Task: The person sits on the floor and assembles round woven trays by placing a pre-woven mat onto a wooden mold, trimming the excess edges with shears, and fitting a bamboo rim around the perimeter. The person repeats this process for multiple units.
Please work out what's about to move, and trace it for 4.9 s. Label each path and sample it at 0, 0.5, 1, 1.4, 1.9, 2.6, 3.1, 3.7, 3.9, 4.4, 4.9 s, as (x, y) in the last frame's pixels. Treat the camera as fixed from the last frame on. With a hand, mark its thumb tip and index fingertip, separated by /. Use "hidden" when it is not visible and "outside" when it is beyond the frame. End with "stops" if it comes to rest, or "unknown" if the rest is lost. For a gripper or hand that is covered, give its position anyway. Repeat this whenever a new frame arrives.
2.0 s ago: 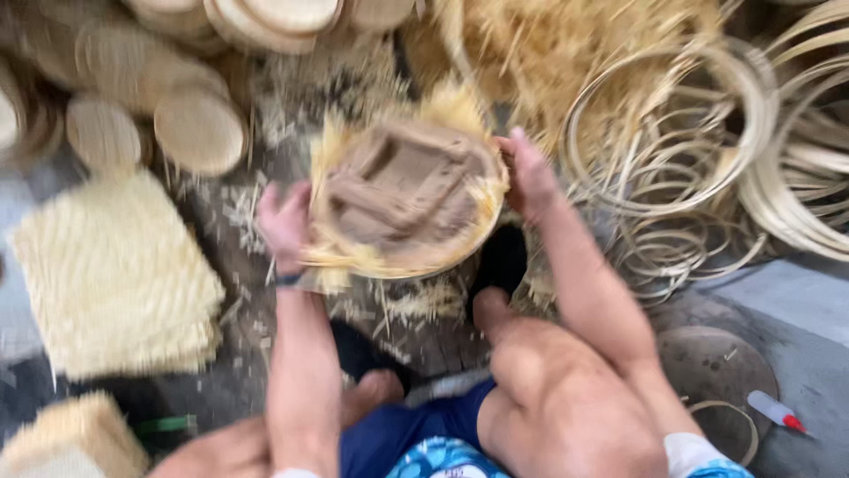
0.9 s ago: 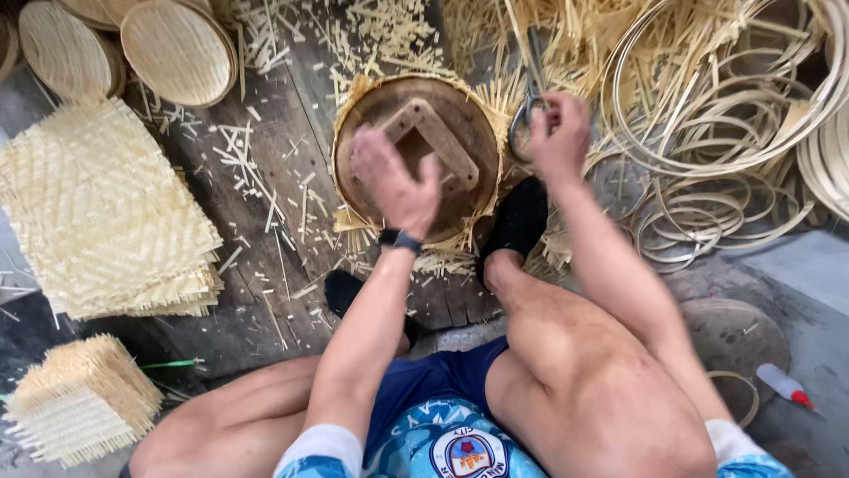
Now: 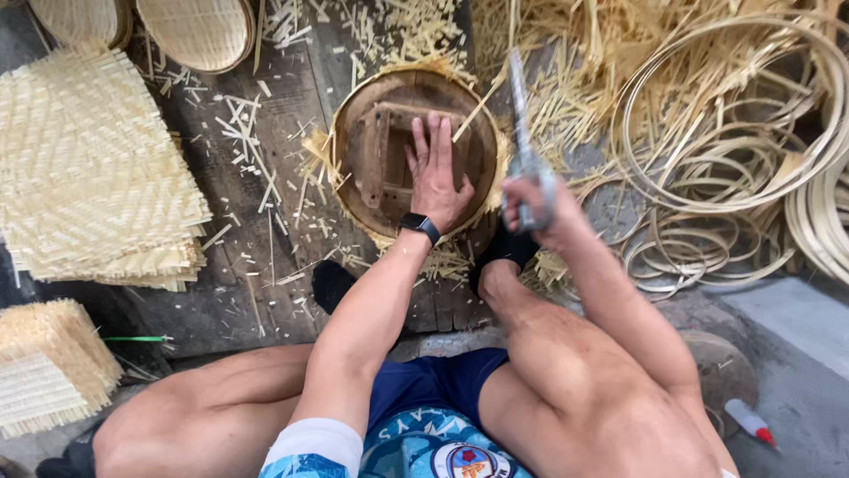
round wooden mold: (415, 151) (411, 149) (412, 147) (412, 152) (401, 150) (396, 148) (400, 147) (410, 144) (409, 148) (412, 154) (426, 151)
round woven bamboo tray: (415, 153) (411, 150) (412, 149) (412, 154) (401, 151) (396, 150) (399, 148) (409, 146) (408, 149) (410, 155) (423, 151)
large metal shears: (525, 159) (518, 147) (523, 141) (514, 132) (520, 129) (506, 116) (512, 104) (515, 115) (489, 98) (485, 92) (499, 99)
left hand: (461, 180)/(442, 119) (455, 195)/(465, 134) (451, 199)/(466, 140) (443, 206)/(462, 147) (412, 214)/(458, 175) (454, 186)/(417, 134) (446, 201)/(427, 144) (431, 221)/(441, 161) (427, 222)/(438, 164) (401, 226)/(434, 184) (459, 193)/(478, 146)
right hand: (503, 183)/(506, 187) (528, 177)/(551, 157) (549, 160)/(554, 155) (531, 145)/(550, 144) (535, 138)/(548, 141) (523, 138)/(543, 124) (529, 124)/(556, 111) (539, 127)/(549, 129) (504, 111)/(529, 98) (505, 106)/(520, 96) (524, 113)/(537, 96)

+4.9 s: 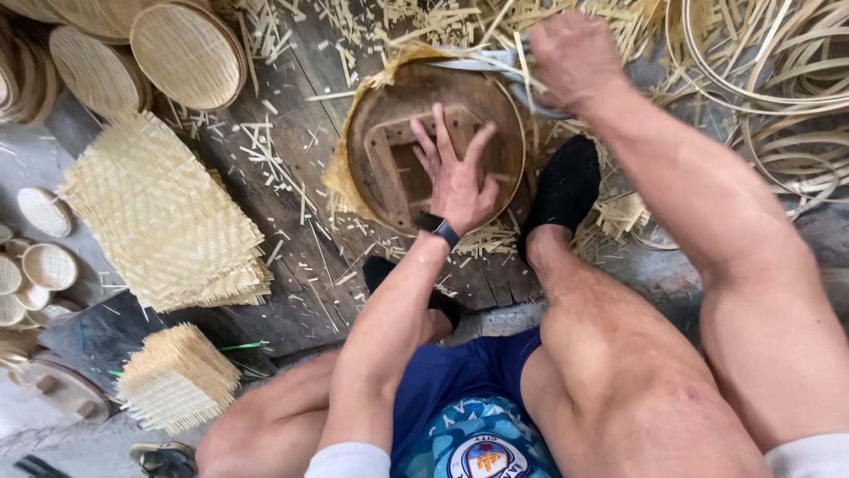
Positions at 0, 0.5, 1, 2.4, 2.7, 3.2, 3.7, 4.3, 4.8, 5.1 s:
large metal shears: (507, 64) (536, 74) (529, 86) (509, 76) (525, 77) (519, 77) (524, 80) (569, 31) (569, 95) (608, 49)
left hand: (483, 180)/(490, 127) (471, 202)/(497, 171) (448, 220)/(471, 209) (471, 201)/(449, 142) (457, 215)/(451, 150) (444, 220)/(457, 161) (431, 215)/(457, 170) (461, 214)/(461, 174) (475, 186)/(467, 180) (457, 57)/(442, 45)
right hand: (546, 67)/(560, 40) (562, 100)/(587, 67) (546, 90)/(574, 69) (544, 71)/(560, 68) (562, 70)/(577, 73) (556, 84)/(572, 63) (543, 98)/(572, 66) (588, 68)/(612, 38) (579, 119)/(598, 119) (568, 105)/(588, 89)

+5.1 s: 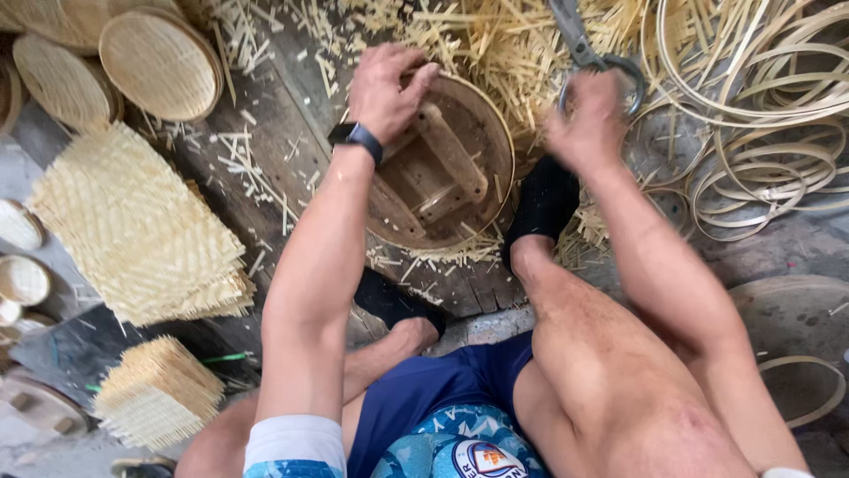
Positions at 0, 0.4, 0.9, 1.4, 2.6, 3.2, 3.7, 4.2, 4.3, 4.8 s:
round wooden mold: (424, 162) (426, 163) (424, 157) (422, 135) (462, 116) (504, 134) (433, 114) stops
round woven bamboo tray: (424, 162) (427, 163) (424, 157) (421, 136) (345, 75) hidden hidden hidden hidden hidden
square woven bamboo mat: (137, 223) (137, 223) (137, 223) (137, 223) (137, 223) (137, 223) (151, 258) (348, 117) (412, 129) (422, 132)
left hand: (437, 67)/(422, 55) (453, 77)/(433, 74) (341, 132)/(336, 133) (398, 217)/(393, 213) (308, 173)/(298, 111) (206, 94)/(142, 76) (188, 236)/(194, 234) (364, 253)/(353, 222) (410, 259)/(415, 233) (351, 180)/(343, 175)
right hand: (550, 113)/(570, 97) (498, 134)/(510, 131) (501, 152)/(509, 142) (507, 130)/(513, 115) (500, 126)/(483, 93) (575, 123)/(531, 92) (514, 140)/(497, 159) (558, 94)/(524, 108) (552, 104)/(523, 100) (520, 132)/(526, 100)

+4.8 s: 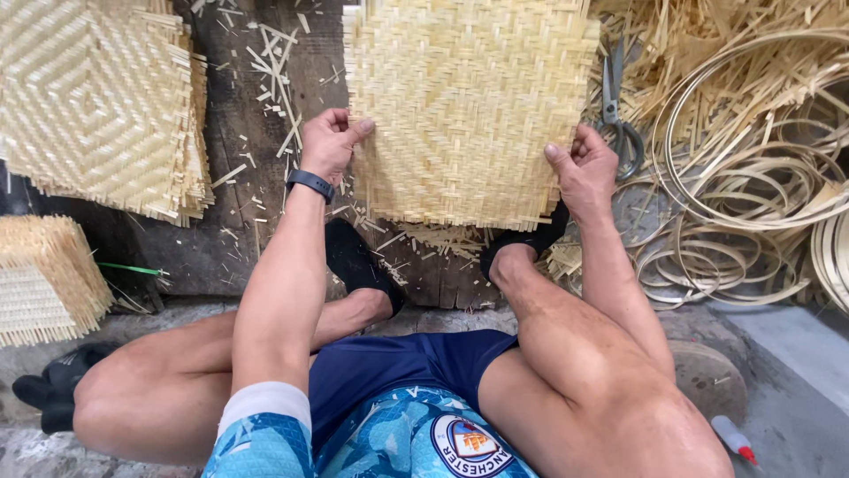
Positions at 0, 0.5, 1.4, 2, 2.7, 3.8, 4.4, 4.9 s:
square woven bamboo mat: (467, 106) (489, 102) (468, 103) (471, 127) stops
bamboo rim hoop: hidden hidden hidden outside (527, 140) (490, 161) (451, 117) (462, 113)
left hand: (371, 119)/(361, 112) (406, 155)/(397, 152) (385, 128)/(367, 113) (391, 109)/(333, 74) (312, 110)/(355, 122) (324, 80)/(366, 93) (355, 111)/(354, 90) (369, 110)/(365, 91)
right hand: (548, 145)/(564, 123) (462, 174)/(468, 122) (653, 167)/(695, 146) (763, 221)/(760, 215) (838, 113)/(787, 100) (664, 110)/(639, 101) (548, 100)/(551, 105) (564, 97)/(564, 96)

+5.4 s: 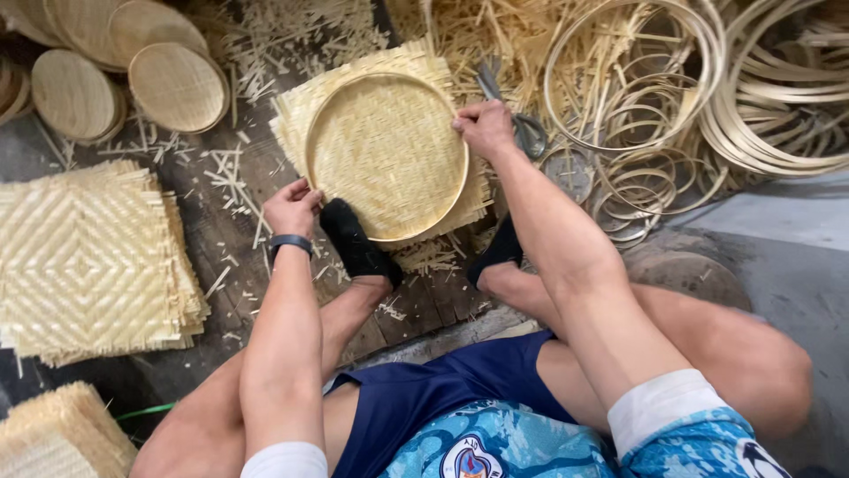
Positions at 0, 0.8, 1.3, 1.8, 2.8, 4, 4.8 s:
square woven bamboo mat: (385, 149) (385, 149) (385, 149) (385, 149) (381, 152) (370, 137) (384, 170)
bamboo rim hoop: (387, 157) (399, 148) (394, 154) (403, 156) (384, 162) (375, 145) hidden
left hand: (317, 188)/(309, 179) (360, 61)/(356, 52) (359, 72)/(355, 62) (369, 68)/(366, 92) (305, 106)/(310, 139) (250, 186)/(280, 181) (382, 203)/(337, 189)
right hand: (456, 117)/(457, 110) (395, 232)/(381, 179) (393, 231)/(384, 189) (389, 68)/(390, 74) (424, 71)/(435, 108) (483, 99)/(456, 122) (397, 171)/(377, 129)

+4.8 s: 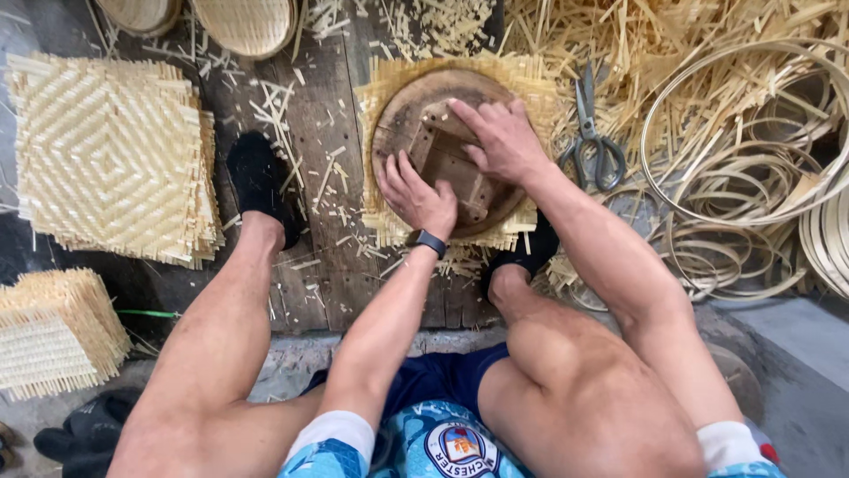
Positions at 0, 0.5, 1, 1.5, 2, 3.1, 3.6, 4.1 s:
square woven bamboo mat: (454, 150) (451, 147) (460, 154) (496, 112) (442, 135) (464, 133) stops
bamboo rim hoop: hidden hidden hidden (488, 111) (440, 134) (453, 144) (437, 161) hidden
left hand: (440, 181)/(398, 154) (382, 167)/(365, 162) (374, 163)/(383, 159) (539, 182)/(564, 136) (486, 184)/(501, 139) (488, 193)/(515, 152) (548, 173)/(557, 124) (542, 218)/(540, 173)
right hand: (466, 155)/(461, 103) (443, 196)/(453, 158) (440, 209)/(449, 182) (512, 156)/(505, 147) (477, 170)/(470, 169) (543, 164)/(551, 162) (562, 169)/(565, 168) outside

